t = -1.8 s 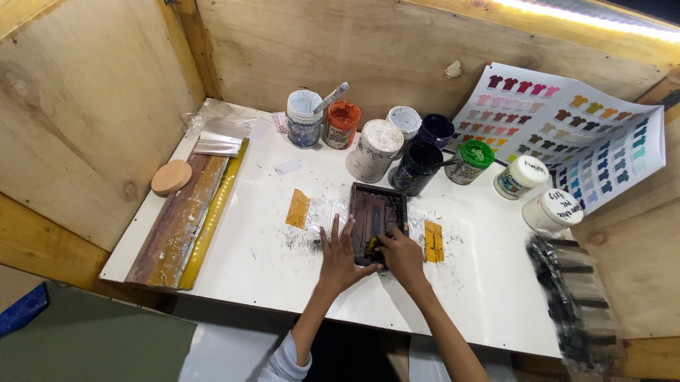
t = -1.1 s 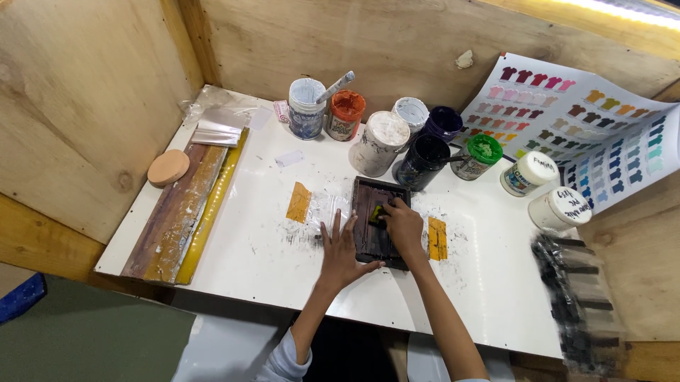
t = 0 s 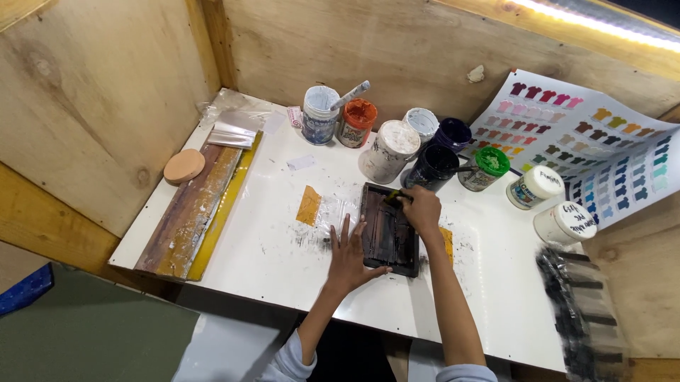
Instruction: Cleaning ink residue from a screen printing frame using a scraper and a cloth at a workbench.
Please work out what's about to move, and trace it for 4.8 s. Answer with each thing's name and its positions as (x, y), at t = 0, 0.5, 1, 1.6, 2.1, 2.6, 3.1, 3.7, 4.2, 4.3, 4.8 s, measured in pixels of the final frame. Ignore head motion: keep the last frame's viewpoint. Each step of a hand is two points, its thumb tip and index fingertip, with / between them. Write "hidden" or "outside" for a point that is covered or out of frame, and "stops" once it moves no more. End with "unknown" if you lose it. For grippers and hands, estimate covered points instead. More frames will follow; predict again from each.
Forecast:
small yellow ink-stained squeegee: (394, 197) (391, 202) (385, 216) (382, 238) (382, 247) (410, 209) (404, 206) (387, 201) (383, 225) (382, 230) (381, 244)
right hand: (399, 198)/(400, 191) (396, 204)/(395, 197) (396, 221)/(389, 215) (396, 244)/(387, 239) (395, 253)/(386, 248) (411, 211)/(418, 211) (407, 208)/(410, 208) (393, 206)/(389, 199) (393, 230)/(386, 225) (394, 235)/(387, 229) (393, 248)/(387, 244)

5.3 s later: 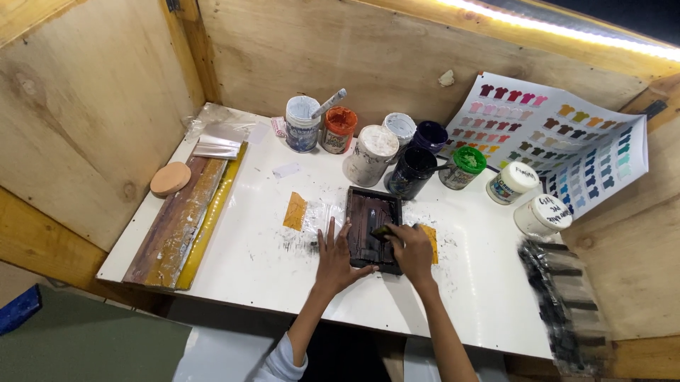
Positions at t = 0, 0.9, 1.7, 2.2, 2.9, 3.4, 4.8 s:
small yellow ink-stained squeegee: (381, 231) (373, 253) (372, 242) (371, 224) (371, 209) (371, 206) (377, 200)
right hand: (389, 236)/(387, 227) (378, 257)/(376, 246) (378, 242)/(378, 234) (375, 224)/(378, 216) (373, 210)/(376, 201) (374, 207)/(376, 198) (418, 207)/(420, 191)

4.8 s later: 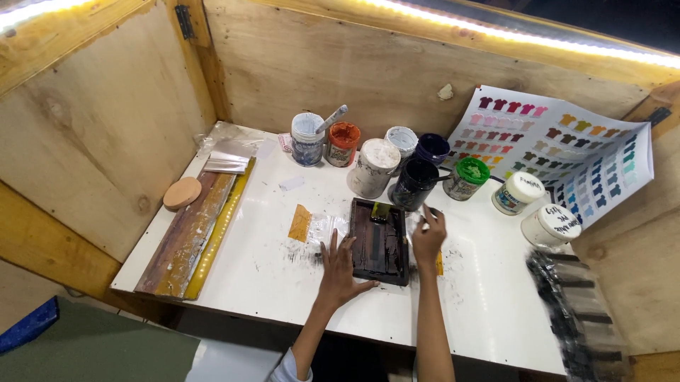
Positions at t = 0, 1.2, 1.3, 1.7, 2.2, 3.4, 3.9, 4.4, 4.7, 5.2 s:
small black screen printing frame: (378, 241) (379, 241) (378, 240) (379, 240) (380, 239) (323, 218) (321, 217) (326, 219) (339, 229) (334, 224)
left hand: (380, 283)/(356, 239) (374, 276)/(355, 266) (374, 277)/(353, 267) (374, 278)/(354, 268) (374, 276)/(354, 269) (322, 258)/(305, 258) (323, 259)/(302, 247) (326, 261)/(305, 261) (334, 270)/(314, 265) (331, 266)/(309, 265)
right hand: (422, 218)/(424, 202) (428, 233)/(444, 215) (427, 231)/(443, 214) (425, 230)/(438, 214) (426, 230)/(439, 215) (429, 233)/(443, 216) (429, 233)/(444, 216) (434, 233)/(450, 217) stops

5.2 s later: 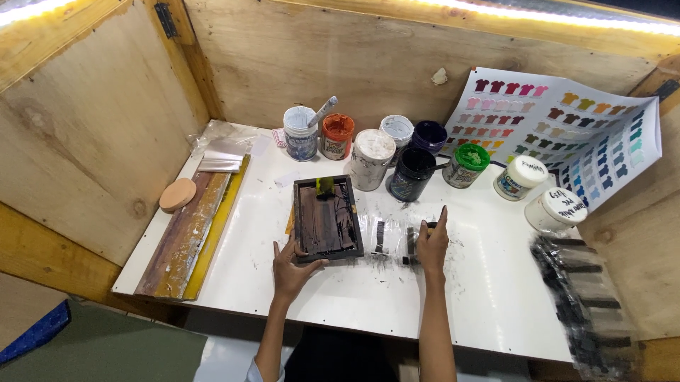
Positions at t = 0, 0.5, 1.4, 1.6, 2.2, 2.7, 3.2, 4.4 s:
small black screen printing frame: (327, 219) (323, 216) (338, 224) (343, 227) (361, 228) stops
small yellow ink-stained squeegee: (324, 187) (324, 187) (324, 187) (324, 187) (324, 187) (324, 187) (324, 187) (339, 190)
left hand: (326, 261)/(304, 261) (321, 258)/(300, 258) (332, 267)/(311, 262) (337, 269)/(317, 264) (354, 266)/(336, 260) (354, 266)/(337, 259) (355, 262)/(337, 260) (356, 261)/(335, 243)
right hand: (426, 223)/(447, 207) (424, 224)/(452, 204) (438, 222)/(452, 204) (439, 223)/(453, 205) (384, 231)/(394, 211) (387, 231)/(394, 210) (388, 220)/(391, 206) (371, 207)/(370, 202)

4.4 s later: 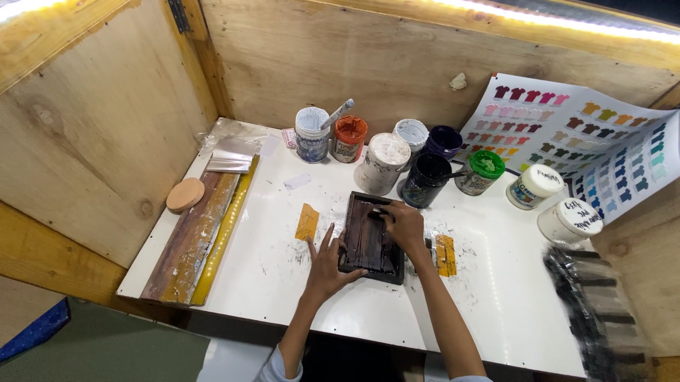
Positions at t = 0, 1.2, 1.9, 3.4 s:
small yellow ink-stained squeegee: (379, 212) (367, 214) (359, 244) (370, 212)
left hand: (368, 270)/(347, 251) (369, 271)/(347, 251) (369, 271)/(347, 240) (384, 279)/(346, 236)
right hand: (382, 213)/(381, 208) (383, 221)/(377, 218) (382, 246)/(374, 242) (385, 210)/(385, 208)

